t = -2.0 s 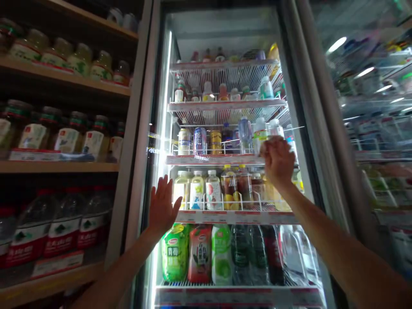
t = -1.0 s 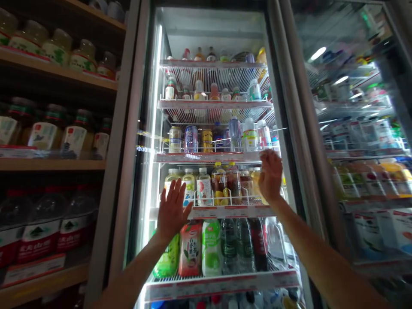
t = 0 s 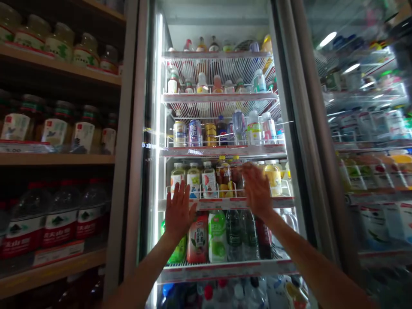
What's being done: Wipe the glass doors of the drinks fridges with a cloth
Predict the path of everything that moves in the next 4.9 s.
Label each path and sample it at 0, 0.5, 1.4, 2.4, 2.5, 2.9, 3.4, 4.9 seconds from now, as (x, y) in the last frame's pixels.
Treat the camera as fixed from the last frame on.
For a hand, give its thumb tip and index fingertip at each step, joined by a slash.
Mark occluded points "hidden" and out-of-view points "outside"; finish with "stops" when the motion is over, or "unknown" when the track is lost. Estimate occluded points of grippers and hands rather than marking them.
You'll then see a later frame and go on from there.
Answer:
small pale wiping cloth: (251, 173) (268, 170) (158, 225) (234, 190) (228, 228) (244, 230) (307, 200) (208, 211)
left hand: (194, 201)/(189, 185) (193, 206)/(188, 189) (145, 246)/(140, 227) (199, 238)/(200, 219) (202, 238)/(203, 219) (223, 235)/(224, 217) (227, 236)/(227, 217) (216, 225)/(219, 212)
right hand: (246, 185)/(242, 170) (251, 185)/(254, 167) (169, 220)/(150, 215) (234, 217)/(224, 203) (235, 229)/(222, 219) (255, 229)/(241, 218) (293, 220)/(298, 204) (269, 222)/(269, 205)

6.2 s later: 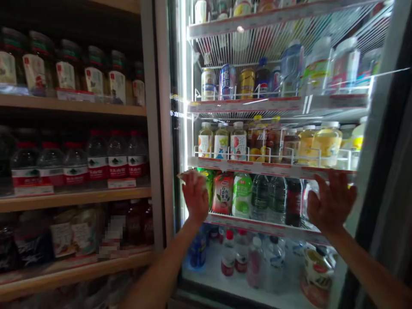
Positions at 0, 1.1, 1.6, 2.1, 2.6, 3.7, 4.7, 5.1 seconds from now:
small pale wiping cloth: (189, 177) (253, 160) (196, 122) (259, 145) (212, 116) (260, 126) (275, 129) (310, 140)
left hand: (204, 192)/(204, 179) (239, 165)/(250, 154) (223, 143)/(226, 127) (243, 148)/(254, 138) (230, 138)/(236, 123) (255, 139)/(266, 128) (271, 153)/(280, 131) (235, 171)/(229, 149)
right hand: (309, 193)/(317, 175) (308, 185)/(318, 166) (307, 184)/(322, 166) (307, 160)/(318, 140) (308, 162)/(320, 141) (310, 162)/(317, 143) (286, 153)/(294, 128) (302, 150)/(305, 133)

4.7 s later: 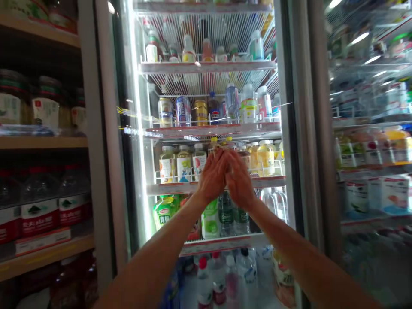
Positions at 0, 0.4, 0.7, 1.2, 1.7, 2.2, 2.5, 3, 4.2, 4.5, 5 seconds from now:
small pale wiping cloth: (222, 154) (250, 159) (214, 167) (226, 174) (262, 180) (283, 192) (262, 203) (283, 212) (270, 233) (222, 241) (215, 200)
left hand: (224, 173)/(227, 154) (197, 194)/(187, 174) (198, 193)/(188, 173) (198, 194)/(188, 174) (195, 200)/(189, 185) (194, 204)/(189, 189) (193, 218)/(191, 204) (194, 223)/(191, 208) (189, 252)/(190, 237) (182, 256)/(178, 239) (162, 270)/(156, 251)
right hand: (233, 173)/(233, 153) (247, 167)/(246, 153) (222, 180)/(217, 165) (228, 184)/(225, 168) (249, 191)/(250, 175) (265, 200)/(273, 183) (253, 212)/(254, 196) (264, 218)/(272, 202) (253, 239)/(260, 223) (228, 249)/(223, 232) (205, 229)/(199, 212)

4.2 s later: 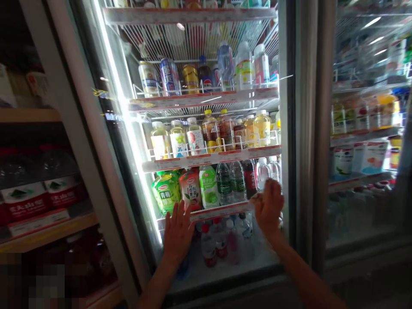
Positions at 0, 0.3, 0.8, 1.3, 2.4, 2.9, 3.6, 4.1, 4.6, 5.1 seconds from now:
small pale wiping cloth: (264, 194) (220, 206) (212, 170) (152, 213) (207, 178) (242, 164) (226, 164) (278, 135) (248, 139) (251, 128)
left hand: (190, 219)/(190, 206) (184, 223)/(178, 209) (167, 236)/(157, 221) (145, 247)/(132, 232) (190, 183)/(183, 167) (190, 183)/(183, 166) unknown
right hand: (248, 202)/(255, 186) (226, 213)/(221, 198) (203, 198)/(197, 182) (159, 221)/(144, 213) (214, 181)/(206, 167) (240, 171)/(244, 155) (239, 169)/(236, 154) (257, 152)/(263, 135) (246, 150)/(247, 133) (247, 137)/(246, 119)

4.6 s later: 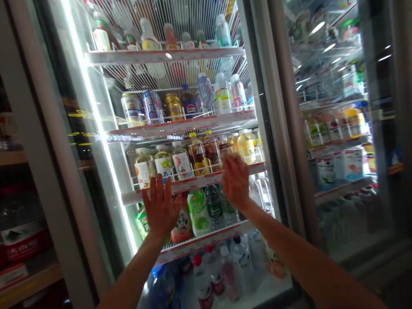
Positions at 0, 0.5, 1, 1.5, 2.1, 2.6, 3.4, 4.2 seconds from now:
small pale wiping cloth: (232, 163) (235, 152) (247, 129) (206, 144) (132, 134) (186, 149) (146, 138) (226, 120)
right hand: (232, 174)/(230, 158) (231, 161)/(228, 144) (229, 147)/(229, 128) (209, 154)/(205, 134) (230, 164)/(229, 146) (230, 152)/(230, 135) (232, 155)/(229, 139) (269, 146)/(267, 127)

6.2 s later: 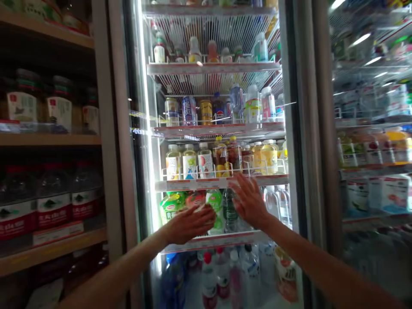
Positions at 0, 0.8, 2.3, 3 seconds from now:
small pale wiping cloth: (205, 214) (171, 190) (263, 177) (268, 165)
left hand: (197, 212)/(208, 207) (185, 213)/(191, 203) (262, 194)/(273, 187) (272, 189)/(281, 180)
right hand: (236, 196)/(229, 182) (232, 206)/(226, 192) (291, 207)/(293, 189) (303, 202)/(306, 183)

